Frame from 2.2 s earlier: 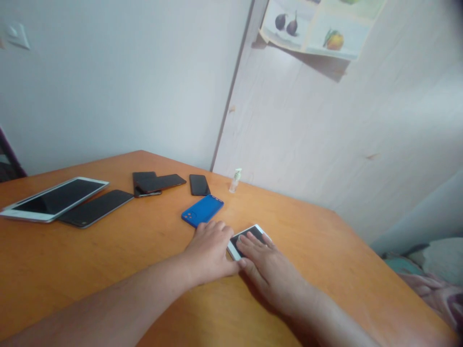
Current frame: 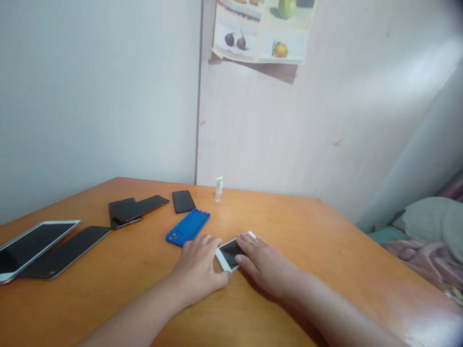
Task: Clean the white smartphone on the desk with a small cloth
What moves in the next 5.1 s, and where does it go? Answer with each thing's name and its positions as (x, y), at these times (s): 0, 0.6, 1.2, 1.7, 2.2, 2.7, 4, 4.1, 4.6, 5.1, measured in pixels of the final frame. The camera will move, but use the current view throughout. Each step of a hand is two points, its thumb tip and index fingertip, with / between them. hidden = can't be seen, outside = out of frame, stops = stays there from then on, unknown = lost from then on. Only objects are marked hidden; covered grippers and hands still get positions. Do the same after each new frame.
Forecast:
right hand: (238, 260)/(236, 244) (258, 249)/(249, 246) (259, 246)/(255, 249) (261, 248)/(258, 252) (260, 248)/(258, 252) (264, 253)/(265, 260) (271, 246)/(261, 245) (270, 246)/(261, 246) (262, 245)/(262, 242) (257, 239)/(259, 239)

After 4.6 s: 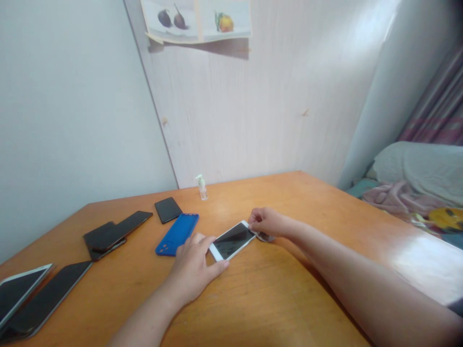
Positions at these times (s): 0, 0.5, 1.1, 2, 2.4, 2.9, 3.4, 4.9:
small white cloth: (260, 234) hidden hidden hidden (256, 231) (256, 229) hidden (230, 246)
left hand: (225, 262)/(219, 242) (225, 261)/(220, 241) (225, 261)/(220, 242) (225, 261)/(220, 241) (226, 262)/(220, 243) (228, 262)/(219, 242) (233, 269)/(218, 249) (236, 269)/(220, 252)
right hand: (253, 230)/(253, 228) (248, 226)/(250, 225) (250, 225)/(243, 227) (252, 224)/(244, 227) (263, 229)/(254, 235) (265, 233)/(259, 237) (262, 233)/(257, 237) (243, 255)/(239, 262)

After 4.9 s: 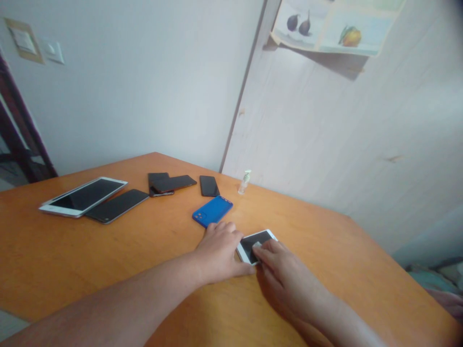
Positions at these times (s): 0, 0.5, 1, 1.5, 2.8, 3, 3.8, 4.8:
white smartphone: (257, 246) (258, 246) (258, 246) (256, 247) (272, 266) (272, 266) (261, 249) (259, 248)
small white cloth: (257, 247) (254, 245) (259, 237) (256, 234) (272, 245) (268, 246) (228, 229) (235, 242)
left hand: (256, 270)/(243, 246) (257, 271)/(243, 246) (256, 270)/(245, 240) (257, 274)/(247, 238) (264, 253)/(273, 238) (265, 256)/(274, 240) (229, 224)/(228, 227) (240, 244)/(234, 247)
right hand: (267, 262)/(260, 266) (261, 265)/(249, 253) (258, 260)/(248, 249) (258, 254)/(247, 240) (274, 241)/(272, 231) (273, 242)/(272, 232) (265, 293)/(263, 222) (274, 292)/(268, 221)

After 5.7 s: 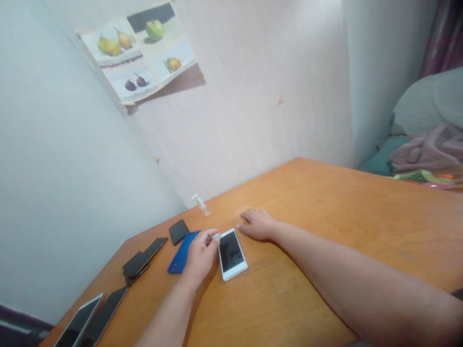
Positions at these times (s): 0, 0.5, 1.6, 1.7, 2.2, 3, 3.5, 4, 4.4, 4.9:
small white cloth: (216, 237) (214, 241) (224, 241) (224, 240) (226, 236) (228, 230) (233, 233) (237, 247) (226, 231) (225, 233)
left hand: (220, 237)/(218, 232) (216, 240)/(216, 235) (225, 245)/(229, 246) (228, 254)/(234, 253) (233, 255)/(240, 255) (230, 231)/(232, 232) (234, 234)/(237, 235) (239, 247)/(244, 249) (227, 232)/(230, 233) (226, 235)/(229, 236)
right hand: (238, 227)/(241, 221) (243, 262)/(242, 224) (246, 269)/(239, 226) (246, 269)/(239, 226) unknown

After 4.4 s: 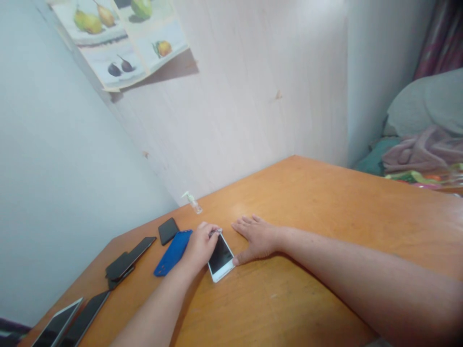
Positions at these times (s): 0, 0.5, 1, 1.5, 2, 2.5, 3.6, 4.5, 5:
small white cloth: (218, 231) (216, 234) (212, 238) (207, 240) (204, 247) (205, 253) (222, 249) (213, 244) (208, 241)
left hand: (219, 233)/(222, 234) (217, 235)/(220, 237) (215, 240)/(218, 242) (210, 242)/(213, 245) (206, 248)/(210, 250) (207, 256)/(213, 257) (219, 251)/(225, 249) (218, 248)/(221, 248) (208, 244)/(212, 248)

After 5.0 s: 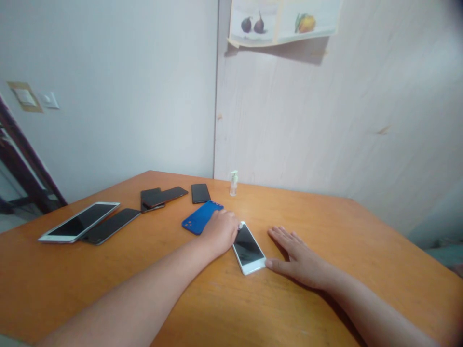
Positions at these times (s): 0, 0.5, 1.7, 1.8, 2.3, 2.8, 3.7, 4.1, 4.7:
white smartphone: (247, 247) (247, 247) (249, 247) (247, 247) (248, 247) (248, 247) (248, 247) (248, 247) (248, 257)
small white cloth: (239, 226) (239, 227) (242, 239) (235, 229) (234, 235) (239, 247) (236, 230) (240, 233) (242, 236)
left hand: (239, 228)/(239, 233) (235, 228)/(242, 232) (238, 240)/(244, 242) (233, 234)/(239, 235) (236, 236)/(236, 240) (236, 250)/(241, 253) (236, 232)/(238, 236) (238, 235)/(243, 236) (243, 238)/(245, 238)

